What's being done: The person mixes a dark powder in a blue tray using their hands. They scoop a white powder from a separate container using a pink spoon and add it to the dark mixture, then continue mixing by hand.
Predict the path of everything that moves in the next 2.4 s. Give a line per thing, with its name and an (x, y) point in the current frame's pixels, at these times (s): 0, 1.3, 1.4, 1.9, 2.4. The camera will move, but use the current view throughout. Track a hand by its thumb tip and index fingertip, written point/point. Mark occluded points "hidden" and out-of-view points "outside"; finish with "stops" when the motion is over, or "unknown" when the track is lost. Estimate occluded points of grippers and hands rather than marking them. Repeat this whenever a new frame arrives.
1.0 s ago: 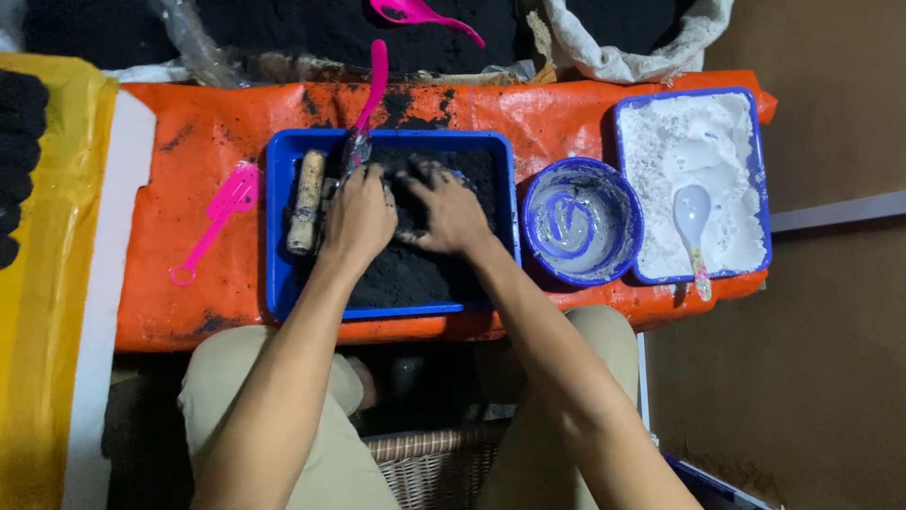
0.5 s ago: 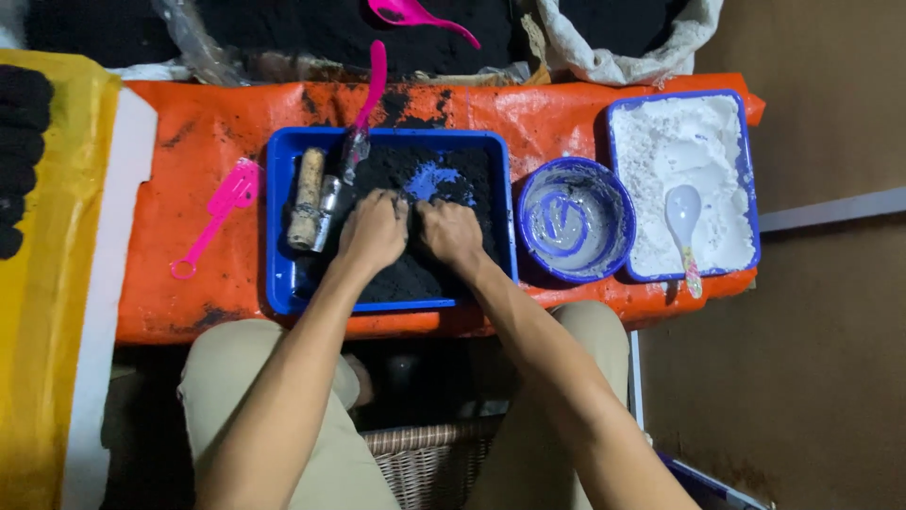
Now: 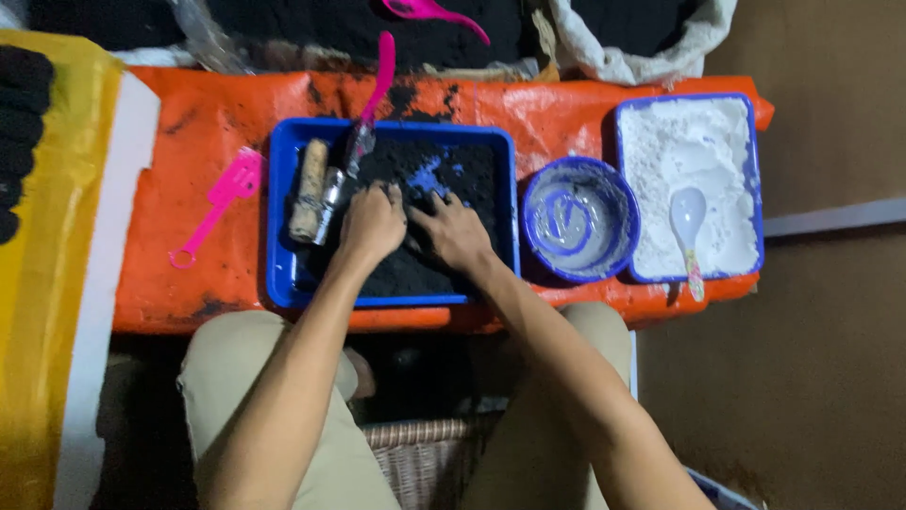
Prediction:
left hand: (392, 184)/(389, 197) (456, 210)/(463, 203) (456, 210)/(457, 208) (403, 244)/(389, 186) (368, 208)/(368, 181)
right hand: (418, 234)/(404, 208) (480, 201)/(482, 192) (475, 206)/(478, 201) (411, 237)/(421, 172) (423, 215)/(416, 203)

